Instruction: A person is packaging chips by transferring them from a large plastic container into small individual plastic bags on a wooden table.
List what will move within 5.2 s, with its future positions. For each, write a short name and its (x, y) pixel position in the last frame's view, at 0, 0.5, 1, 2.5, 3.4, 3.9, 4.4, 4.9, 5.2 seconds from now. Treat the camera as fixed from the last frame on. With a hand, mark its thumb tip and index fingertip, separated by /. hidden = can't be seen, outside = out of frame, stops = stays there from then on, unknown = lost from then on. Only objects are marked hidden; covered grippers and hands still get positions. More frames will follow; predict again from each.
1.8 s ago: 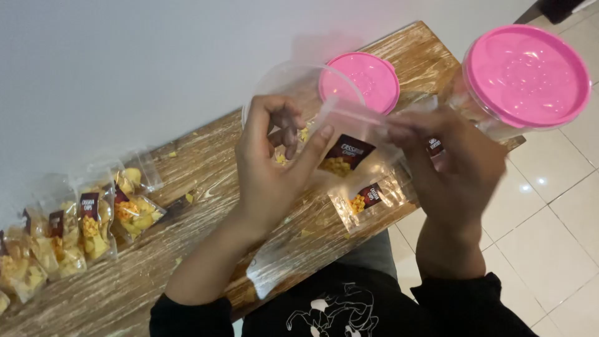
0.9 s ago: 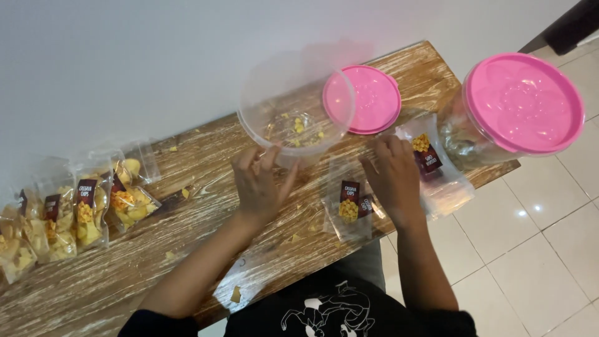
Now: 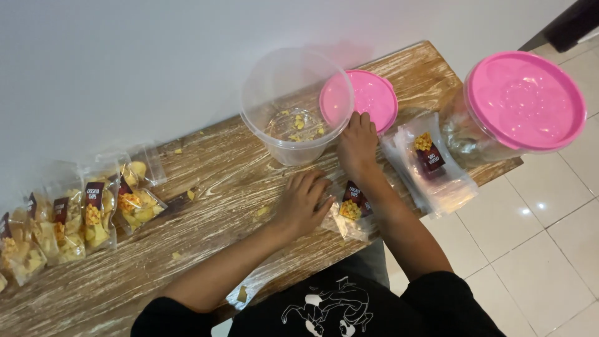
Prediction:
nearly empty clear plastic container: (298, 108) (298, 108) (298, 108) (374, 93) stops
round pink lid: (358, 103) (372, 83) (383, 68) (386, 55) stops
clear plastic container of chips: (489, 128) (489, 128) (489, 128) (489, 128) (508, 136) (493, 169) (274, 131) (236, 148) (242, 145)
round pink lid: (526, 101) (526, 101) (526, 101) (526, 101) (533, 101) (510, 126) (269, 96) (229, 116) (229, 115)
left hand: (333, 200)/(329, 185) (324, 190)/(323, 178) (310, 181)/(297, 164) (373, 107)/(357, 77) (474, 137)/(492, 115) (412, 189)/(423, 172) (260, 148)/(249, 137) (258, 173)/(180, 151) (261, 171)/(192, 142)
right hand: (342, 136)/(343, 131) (392, 92)/(388, 95) (422, 141)/(459, 101) (390, 99)/(417, 69) (501, 139)/(543, 144) (460, 206)/(535, 204) (281, 143)/(307, 120) (252, 175)/(247, 121) (254, 166)/(247, 132)

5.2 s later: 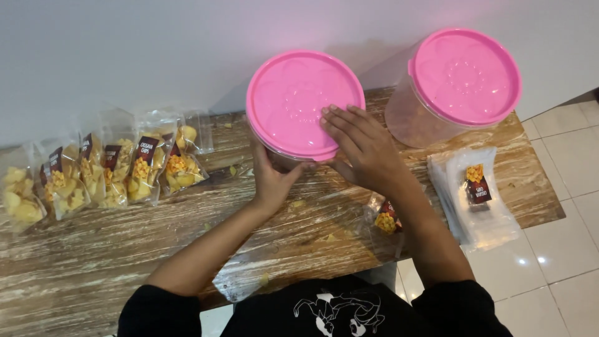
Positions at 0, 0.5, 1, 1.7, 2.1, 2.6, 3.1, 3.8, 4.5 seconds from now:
clear plastic container of chips: (302, 136) (302, 135) (302, 129) (309, 120) (308, 119) (306, 123) stops
round pink lid: (305, 105) (306, 105) (317, 84) (377, 116) (383, 123) (386, 137) (379, 133) (378, 123) (378, 123)
left hand: (315, 166)/(257, 123) (314, 167)/(254, 126) (321, 170)/(262, 127) (319, 171)/(260, 130) (318, 171)/(260, 131) (321, 182)/(282, 169) (349, 229)/(348, 216) (349, 236)/(350, 227) (352, 241)/(351, 235)
right hand: (317, 160)/(320, 126) (319, 160)/(322, 130) (345, 128)/(347, 112) (391, 122)/(404, 103) (383, 130)/(395, 109) (407, 186)/(421, 181) (403, 160)/(408, 156) (407, 159)/(422, 148) (387, 239)/(386, 235)

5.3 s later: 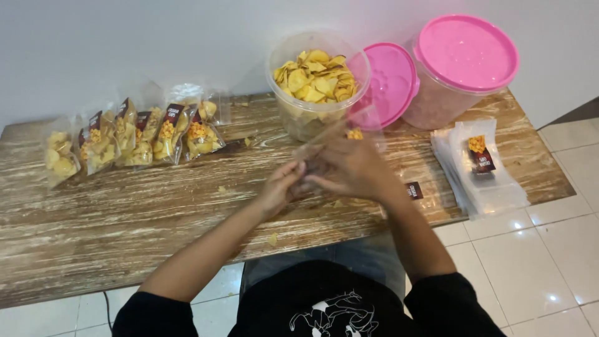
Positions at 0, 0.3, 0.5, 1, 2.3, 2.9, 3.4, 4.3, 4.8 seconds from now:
clear cassava chips pouch: (342, 142) (332, 145) (332, 146) (335, 150) (301, 168) (310, 206) (294, 196) (297, 181) (298, 179)
left hand: (302, 163)/(311, 156) (304, 166)/(312, 156) (308, 168)/(316, 156) (310, 172)/(317, 156) (317, 187)/(312, 145) (326, 199)/(345, 183) (308, 182)/(331, 172) (288, 168)/(328, 157) (292, 165)/(323, 155)
right hand: (306, 180)/(317, 164) (305, 183)/(319, 171) (311, 181)/(320, 173) (310, 181)/(319, 176) (318, 176)/(338, 165) (332, 193)/(332, 188) (309, 196)/(308, 179) (330, 63)/(325, 53) (337, 51)/(336, 34)

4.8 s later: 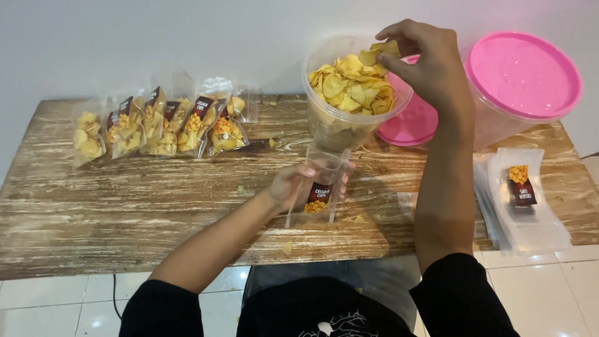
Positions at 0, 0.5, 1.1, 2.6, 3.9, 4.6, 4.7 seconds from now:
handful of yellow chips: (379, 52) (349, 121) (340, 149) hidden hidden hidden hidden
handful of yellow chips: hidden hidden hidden (364, 88) (335, 129) (338, 153) (338, 154)
left hand: (316, 174)/(350, 167) (314, 174)/(348, 164) (312, 182)/(348, 164) (315, 185)/(358, 173) (310, 177)/(342, 159) (310, 173)/(339, 153) (314, 181)/(346, 155)
right hand: (379, 58)/(380, 40) (352, 130)/(342, 116) (332, 163)/(316, 143) (369, 101)/(368, 79) (347, 138)/(335, 110) (345, 158)/(340, 150) (347, 158)/(340, 148)

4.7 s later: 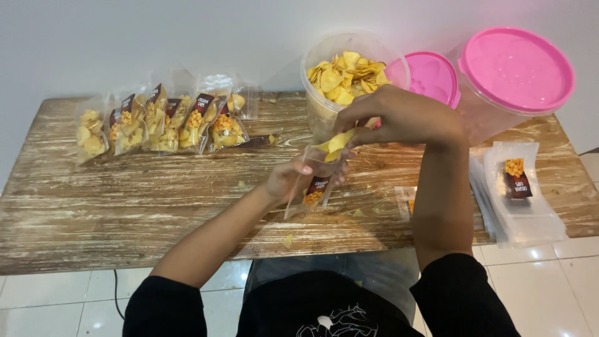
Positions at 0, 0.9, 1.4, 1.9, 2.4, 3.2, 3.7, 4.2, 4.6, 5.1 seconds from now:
handful of yellow chips: (336, 145) (317, 164) (318, 172) (317, 171) (316, 171) (317, 171) (318, 171) (319, 169) (315, 167) hidden
handful of yellow chips: hidden hidden hidden hidden (358, 87) (335, 134) (330, 149) (324, 145) (322, 145) (324, 161)
left hand: (312, 174)/(344, 148) (312, 174)/(344, 158) (311, 174)/(346, 163) (310, 172)/(343, 163) (311, 172)/(343, 161) (314, 174)/(345, 156) (315, 176)/(344, 158) (314, 170)/(322, 130) (310, 166)/(324, 131) (304, 164)/(328, 144)
right hand: (345, 149)/(337, 139) (350, 91)/(345, 85) (366, 98)/(373, 86) (373, 74)/(369, 67) (353, 92)/(349, 86) (345, 131)/(342, 121) (338, 148)/(327, 135) (335, 156)/(320, 140) (331, 142)/(324, 133) (319, 155)/(306, 141)

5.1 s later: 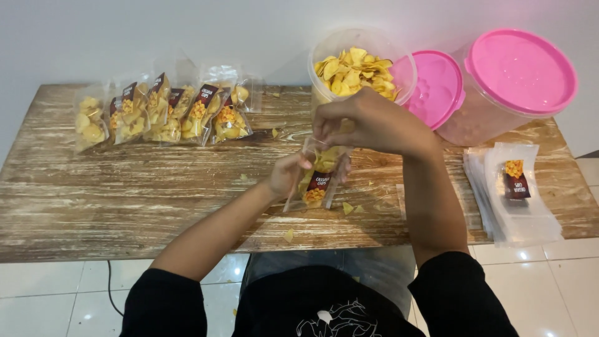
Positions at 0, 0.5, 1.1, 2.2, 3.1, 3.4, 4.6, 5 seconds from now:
clear cassava chips pouch: (319, 177) (316, 177) (322, 184) (313, 172) (316, 175) (316, 174) (328, 161) (325, 158)
handful of yellow chips: (328, 155) (322, 155) (326, 169) (315, 160) (322, 164) (320, 162) (326, 148) (327, 147)
left hand: (308, 158)/(333, 138) (312, 169)/(339, 152) (314, 175)/(340, 154) (301, 157)/(340, 130) (315, 165)/(333, 130) (317, 159)/(326, 135) (307, 133)/(321, 142) (323, 145)/(325, 132)
right hand: (326, 149)/(313, 134) (321, 146)/(322, 138) (333, 159)/(328, 165) (359, 166)/(356, 156) (341, 131)/(340, 127) (327, 156)/(330, 139) (340, 139)/(338, 134) (341, 136)/(339, 136)

